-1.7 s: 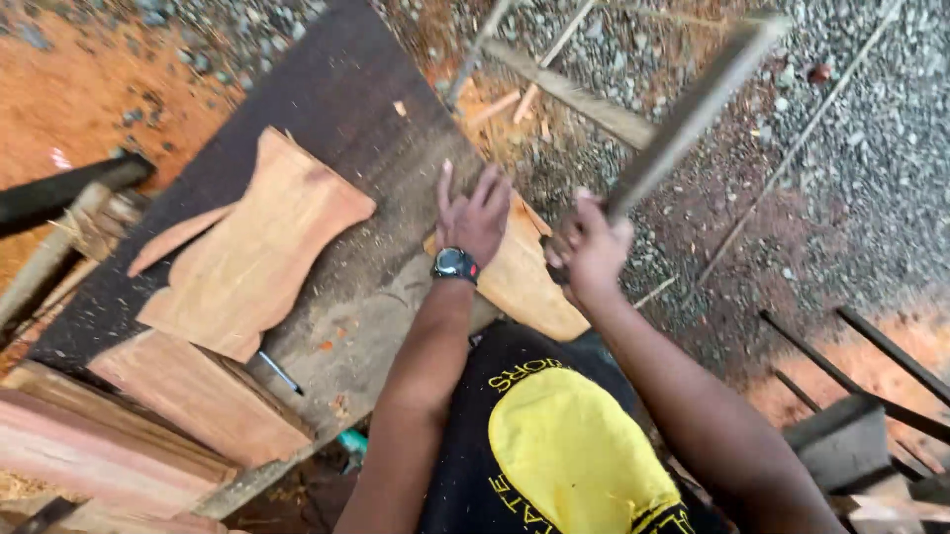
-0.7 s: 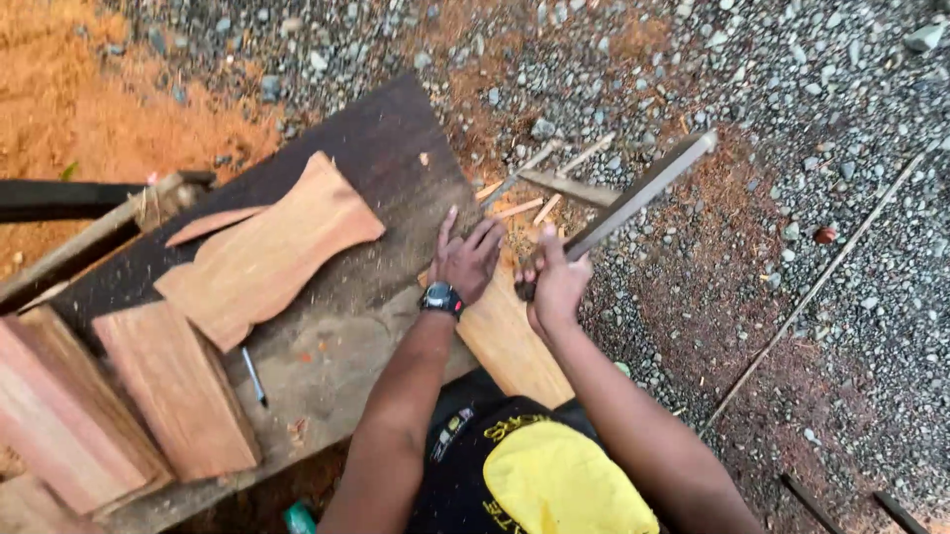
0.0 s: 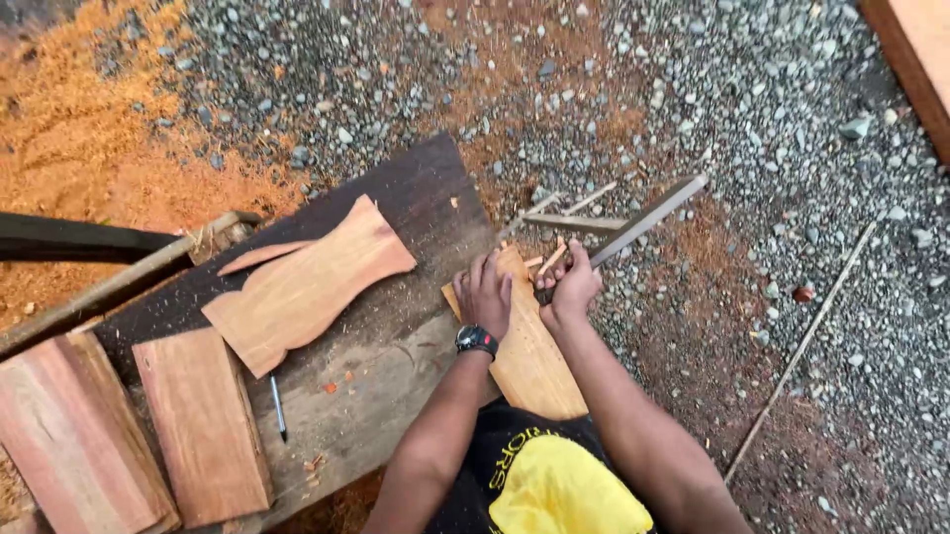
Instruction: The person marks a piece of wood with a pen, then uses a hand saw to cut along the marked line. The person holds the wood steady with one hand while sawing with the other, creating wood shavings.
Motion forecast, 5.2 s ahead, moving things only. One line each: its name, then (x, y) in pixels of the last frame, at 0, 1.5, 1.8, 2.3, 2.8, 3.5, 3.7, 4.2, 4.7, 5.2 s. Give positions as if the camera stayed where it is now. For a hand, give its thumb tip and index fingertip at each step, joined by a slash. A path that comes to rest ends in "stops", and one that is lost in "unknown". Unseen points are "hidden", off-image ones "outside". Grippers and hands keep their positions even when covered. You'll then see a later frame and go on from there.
wooden frame saw: (582, 224) (573, 180) (574, 180) (586, 188) (575, 175) (592, 184) (589, 187) (596, 189) (613, 194) (651, 185)
tapered wooden board with pen lines: (520, 338) (517, 315) (516, 312) (516, 318) (517, 310) stops
left hand: (510, 273)/(498, 249) (518, 249)/(507, 236) (517, 250)/(508, 236) (523, 256)/(509, 238) (521, 239)/(507, 243) (522, 235)/(514, 233) (523, 233)/(516, 235) (519, 232)/(509, 241) stops
right hand: (575, 239)/(569, 259) (554, 223)/(559, 243) (557, 219)/(562, 240) (578, 230)/(573, 250) (564, 223)/(567, 244) (575, 227)/(577, 244) (578, 229)/(580, 252) (610, 243)/(613, 269) (637, 257)/(640, 304) (745, 275)/(755, 344)

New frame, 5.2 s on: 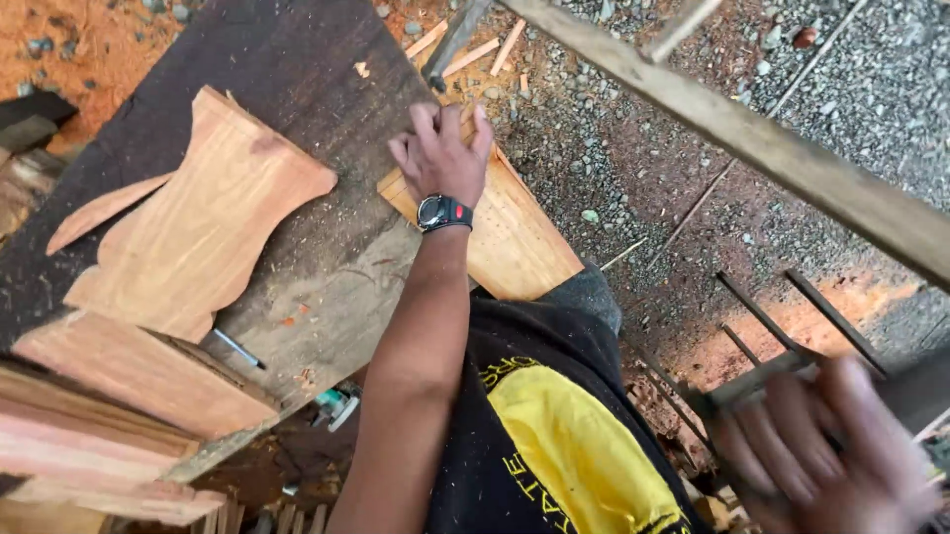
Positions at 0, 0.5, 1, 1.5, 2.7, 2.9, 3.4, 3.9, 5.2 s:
wooden frame saw: (712, 116) (710, 114) (678, 95) (601, 57) (594, 42) (694, 97) (701, 101) (613, 55) (675, 99)
right hand: (839, 351)/(828, 473) (805, 345)/(812, 440) (682, 242)/(695, 290) (549, 155)/(562, 193) (582, 156)/(596, 183) (865, 382)/(853, 431) (740, 285)/(748, 329) (616, 183)/(626, 224) (733, 260)/(731, 325)

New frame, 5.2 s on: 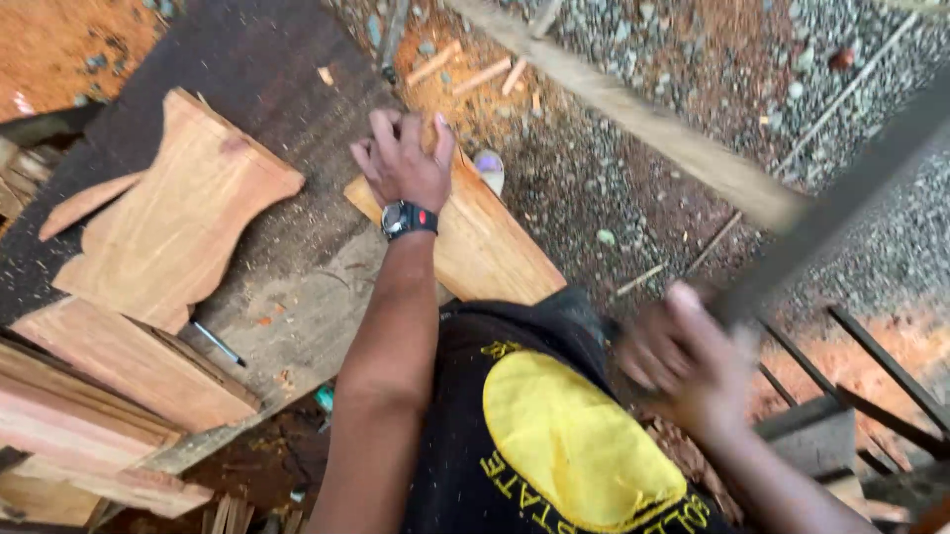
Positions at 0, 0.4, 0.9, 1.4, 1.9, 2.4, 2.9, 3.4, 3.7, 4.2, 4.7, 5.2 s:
wooden frame saw: (623, 111) (524, 55) (666, 177) (667, 232) (678, 256) (598, 161) (655, 233) (665, 232) (601, 175) (669, 235) (588, 153) (596, 145)
tapered wooden board with pen lines: (457, 220) (454, 222) (457, 228) (454, 229) (450, 225) (448, 222) (453, 223) (452, 223) (452, 223) (450, 221) (444, 217) (428, 196)
left hand: (437, 117)/(425, 124) (436, 116)/(425, 126) (433, 115)/(422, 119) (476, 179)/(473, 178) (472, 193)/(480, 185) (469, 190)/(472, 186) (473, 186)/(481, 181) (465, 183)/(474, 179) (470, 185)/(475, 183) (462, 184)/(475, 180) (489, 168)/(469, 174) (479, 149)/(462, 151)
right hand: (684, 283)/(683, 354) (560, 200)/(564, 212) (705, 341)/(692, 381) (687, 391)/(667, 432) (715, 437)/(698, 482) (600, 251)/(591, 295) (727, 389)/(710, 458) (700, 391)/(694, 453) (618, 294)/(613, 353) (720, 450)/(717, 502) (579, 247)/(571, 284) (558, 236)/(565, 270)

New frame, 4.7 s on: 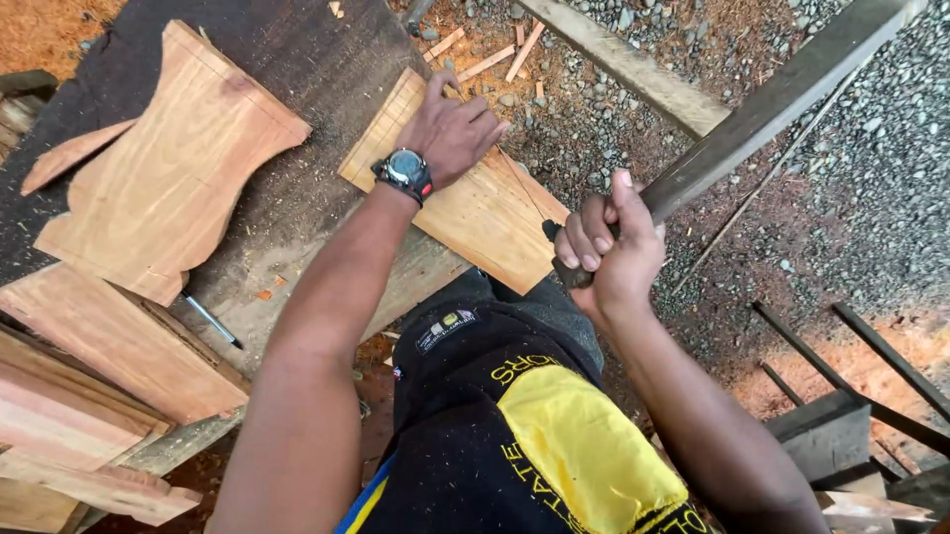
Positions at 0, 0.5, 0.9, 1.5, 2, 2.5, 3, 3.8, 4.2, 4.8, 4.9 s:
wooden frame saw: (631, 67) (645, 49) (654, 66) (624, 41) (610, 39) (640, 86) (696, 122) (607, 45) (700, 117) (716, 133) (682, 120)
tapered wooden board with pen lines: (457, 184) (442, 159) (445, 160) (436, 161) stops
left hand: (506, 129)/(484, 138) (497, 105)/(477, 112) (493, 100)/(479, 113) (491, 102)/(477, 113) stops
right hand: (619, 177)/(609, 221) (598, 160)/(604, 203) (652, 206)/(648, 284) (600, 147)/(599, 211) (578, 148)/(573, 199) (647, 246)/(639, 312) (798, 410)/(789, 480) (584, 147)/(584, 216) (882, 448)/(880, 512) (893, 483)/(912, 371) (750, 345)/(753, 441)

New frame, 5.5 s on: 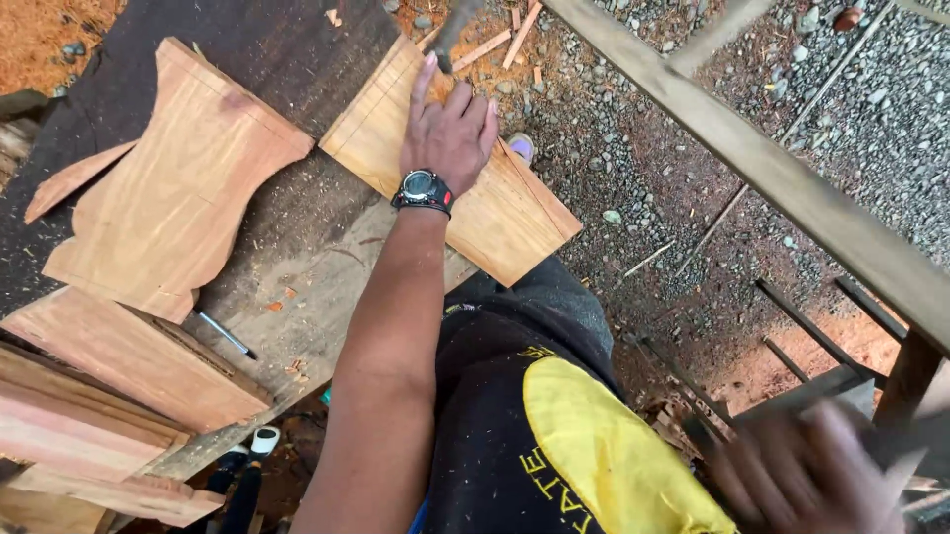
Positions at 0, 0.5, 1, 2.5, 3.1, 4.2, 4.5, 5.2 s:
wooden frame saw: (720, 131) (726, 129) (657, 83) (733, 146) (733, 154) (661, 115) (645, 110) (620, 86)
right hand: (824, 427)/(832, 486) (858, 431)/(852, 503) (660, 222)/(661, 276) (885, 491)/outside (883, 485)/outside (694, 286)/(694, 369) (672, 305)/(666, 316) (605, 197)/(601, 245)

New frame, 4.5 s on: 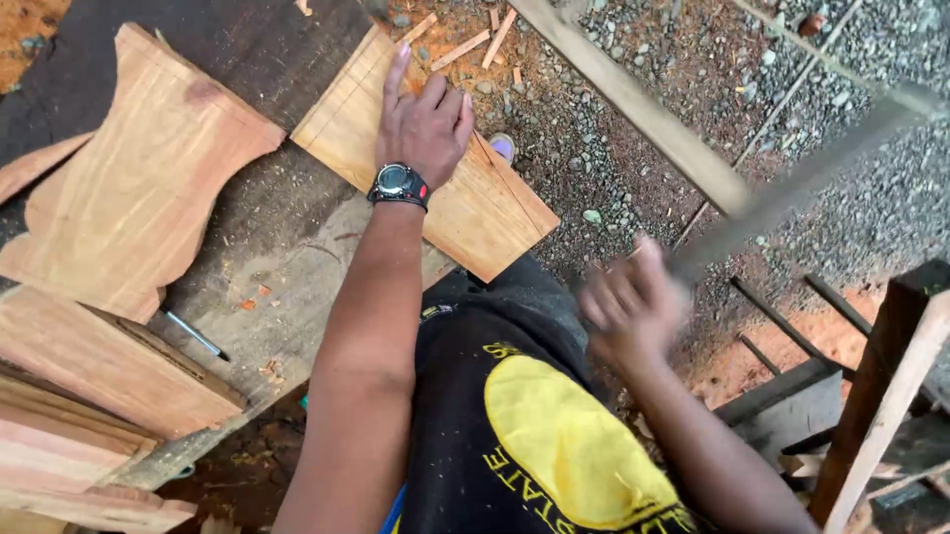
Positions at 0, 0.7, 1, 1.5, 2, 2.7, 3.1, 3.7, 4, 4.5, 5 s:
wooden frame saw: (631, 101) (607, 78) (710, 143) (603, 63) (586, 70) (576, 54) (622, 110) (673, 146) (619, 81) (560, 52) (630, 110)
left hand: (473, 100)/(459, 112) (475, 95)/(464, 99) (477, 92)/(464, 105) (475, 93)/(462, 104) (476, 96)/(465, 105) (472, 91)/(462, 103) (471, 92)/(460, 103) (471, 94)/(458, 104) (473, 89)/(460, 102) (470, 92)/(457, 106) (473, 90)/(461, 90)
right hand: (656, 294)/(650, 306) (591, 189)/(586, 236) (799, 403)/(809, 458) (596, 178)/(601, 229) (572, 172)/(574, 223) (564, 160)/(570, 201) (629, 245)/(630, 293) (744, 351)/(733, 413) (608, 213)/(614, 247) (562, 163)/(564, 199) (635, 247)/(634, 280)

